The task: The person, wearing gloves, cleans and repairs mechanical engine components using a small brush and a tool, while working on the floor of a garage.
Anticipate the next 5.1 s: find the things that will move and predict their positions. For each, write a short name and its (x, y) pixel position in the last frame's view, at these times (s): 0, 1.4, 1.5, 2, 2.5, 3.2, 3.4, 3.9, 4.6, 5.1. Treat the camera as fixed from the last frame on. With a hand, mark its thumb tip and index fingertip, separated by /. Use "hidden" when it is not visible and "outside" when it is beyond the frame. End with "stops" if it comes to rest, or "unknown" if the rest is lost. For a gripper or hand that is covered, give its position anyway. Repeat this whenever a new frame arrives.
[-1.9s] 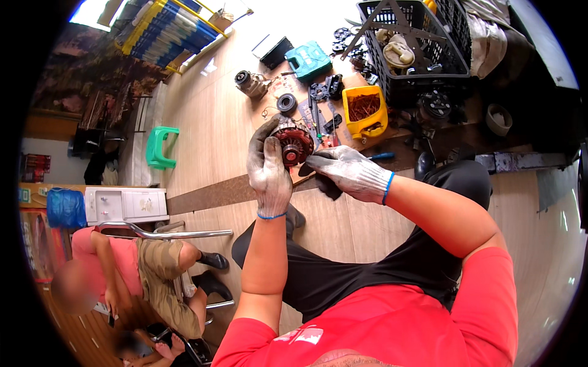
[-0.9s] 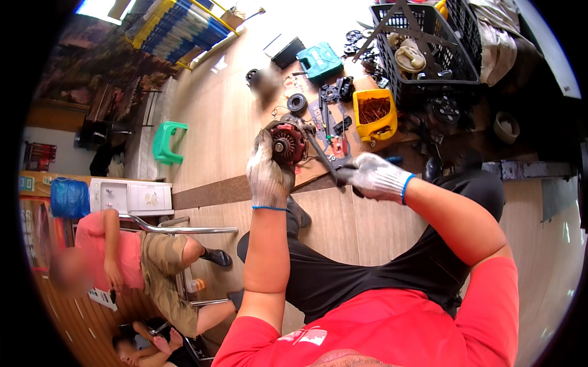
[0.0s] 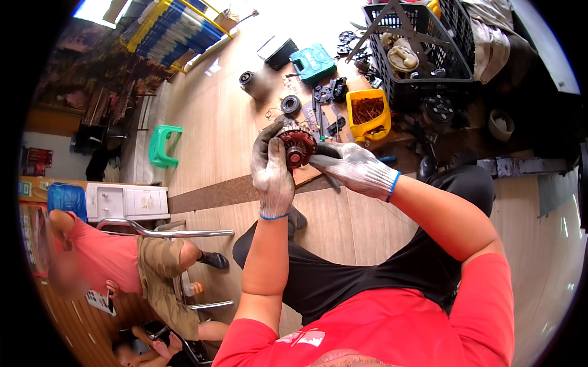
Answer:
red copper-wound rotor: (296, 150) (299, 156) (294, 157) (277, 146) (276, 140) (302, 139) (324, 142) (334, 134) (297, 139) (297, 141)
left hand: (272, 138)/(277, 124) (281, 140)/(285, 127) (268, 136)/(283, 128) (251, 135)/(261, 128) (248, 133)/(256, 123) (280, 130)/(283, 117) (299, 126)/(303, 118) (314, 119)/(319, 112) (285, 123)/(287, 111) (283, 132)/(286, 122)
right hand: (313, 163)/(313, 161) (329, 150)/(331, 146) (337, 159)/(334, 153) (325, 196)/(326, 201) (334, 206)/(325, 202) (332, 157)/(324, 157) (368, 187)/(359, 184) (477, 292)/(474, 289) (343, 126)/(357, 123) (317, 154)/(323, 157)

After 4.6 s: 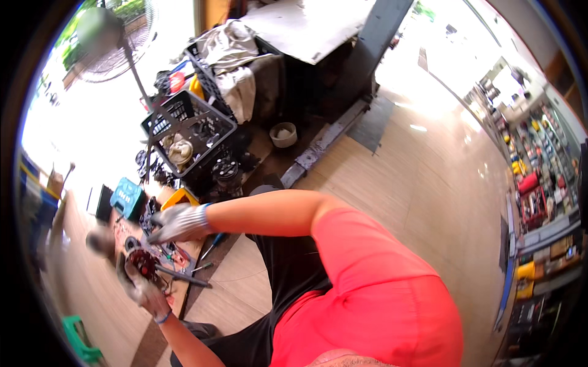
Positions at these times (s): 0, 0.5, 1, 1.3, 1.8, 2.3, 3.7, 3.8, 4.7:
red copper-wound rotor: (142, 264) (145, 266) (150, 265) (155, 265) (145, 269) (143, 269) (136, 277) stops
thin copper wire strand: hidden hidden (228, 284) (213, 279) (191, 270) (194, 268) (231, 275) stops
left hand: (128, 258)/(125, 248) (132, 265)/(131, 257) (135, 262)/(134, 256) (139, 261)/(138, 255) (125, 267)/(131, 260) (124, 272)/(127, 267) (119, 276)/(118, 269) (119, 277)/(117, 271) (123, 278)/(125, 273)
right hand: (156, 236)/(167, 228) (159, 266)/(166, 266) (164, 268)/(170, 270) (170, 256)/(170, 261) (178, 268)/(185, 271) (189, 268)/(183, 270) (183, 239)/(173, 238) (172, 200)/(178, 196) (201, 220)/(207, 214)

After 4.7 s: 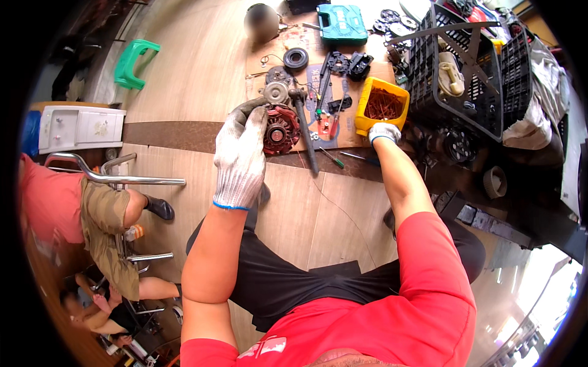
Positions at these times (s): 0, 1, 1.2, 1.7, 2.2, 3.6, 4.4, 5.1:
red copper-wound rotor: (279, 130) (297, 135) (296, 133) (299, 137) (301, 144) (303, 149) (286, 130) (266, 129)
yellow-handled pliers: hidden (350, 174) (343, 178) (344, 162) (339, 163) (326, 161) (369, 167) (370, 133)
thin copper wire strand: (340, 209) (405, 262) (407, 267) (405, 270) (398, 281) hidden (320, 230) (320, 230)
left hand: (260, 108)/(266, 101) (270, 112)/(284, 108) (271, 114)/(278, 106) (273, 114)/(283, 109) (279, 121)/(288, 112) (284, 130)/(286, 119) (263, 110)/(270, 106) (240, 110)/(249, 105)
right hand: (378, 125)/(386, 127) (373, 172)/(346, 168) (369, 168)/(340, 173) (355, 186)/(347, 144) (353, 177)/(349, 144) (354, 178)/(350, 151) (375, 176)/(382, 173) (374, 131)/(387, 130)

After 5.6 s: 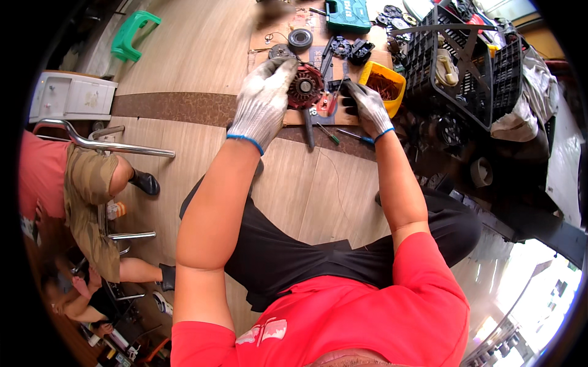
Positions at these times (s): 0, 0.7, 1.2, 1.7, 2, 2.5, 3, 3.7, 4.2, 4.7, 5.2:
red copper-wound rotor: (305, 86) (304, 123) (299, 123) (294, 122) stops
left hand: (290, 60)/(296, 66) (293, 66)/(268, 50) (277, 59)/(252, 43) (244, 31)/(301, 11) (239, 28)/(301, 5) (302, 25)/(305, 26) (297, 16)/(293, 16) (283, 24)/(299, 37) (386, 91)/(373, 101) (392, 86)/(384, 96) (403, 81)/(396, 89)
right hand: (346, 95)/(339, 89) (308, 116)/(304, 121) (296, 128)/(296, 133) (306, 109)/(302, 119) (295, 110)/(293, 118) (317, 113)/(308, 107) (300, 96)/(298, 94) (306, 45)/(317, 46) (352, 30)/(395, 19) outside (443, 18)/outside

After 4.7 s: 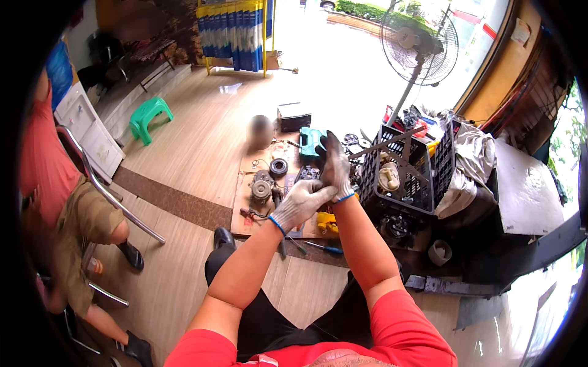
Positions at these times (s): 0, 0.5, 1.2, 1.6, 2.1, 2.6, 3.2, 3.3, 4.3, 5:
thin copper wire strand: hidden hidden hidden (287, 244) (301, 197) (310, 187) (299, 194) (298, 193) (315, 194) (315, 184)
left hand: (333, 190)/(330, 199) (338, 186)/(337, 193) (279, 147)/(286, 158) (281, 137)/(284, 150) (290, 164)/(306, 170) (294, 171)/(310, 175) (284, 168)/(295, 172) (280, 165)/(292, 170) (305, 191)/(308, 197) (308, 181)/(313, 185)
right hand: (331, 137)/(328, 131) (369, 141)/(339, 130) (303, 222)/(303, 217) (279, 255)/(277, 262) (304, 195)/(297, 204) (305, 192)/(301, 204) (295, 200)/(295, 215) (295, 201)/(294, 215) (322, 196)/(316, 194) (318, 180)/(315, 185)

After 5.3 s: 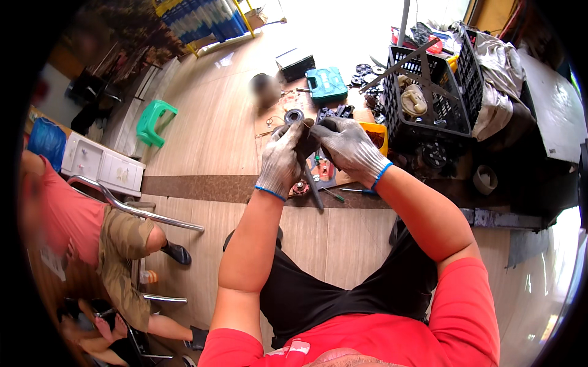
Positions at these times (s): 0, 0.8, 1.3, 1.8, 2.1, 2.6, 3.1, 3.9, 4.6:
thin copper wire strand: (307, 131) (311, 143) (321, 142) (305, 148) (300, 154) (327, 145) (304, 136) (298, 154) (317, 141)
left hand: (296, 121)/(307, 121) (289, 122)/(304, 123) (319, 144)/(327, 146) (289, 123)/(302, 121) (282, 122)/(295, 120) (318, 146)/(327, 150) (289, 125)/(301, 123) (278, 123)/(290, 122) (317, 143)/(322, 145)
right hand: (314, 130)/(313, 135) (320, 155)/(328, 161) (324, 135)/(330, 134) (311, 157)/(309, 160) (310, 161)/(312, 169) (333, 142)/(331, 139) (316, 155)/(309, 152) (309, 166)/(309, 166) (320, 136)/(328, 134)

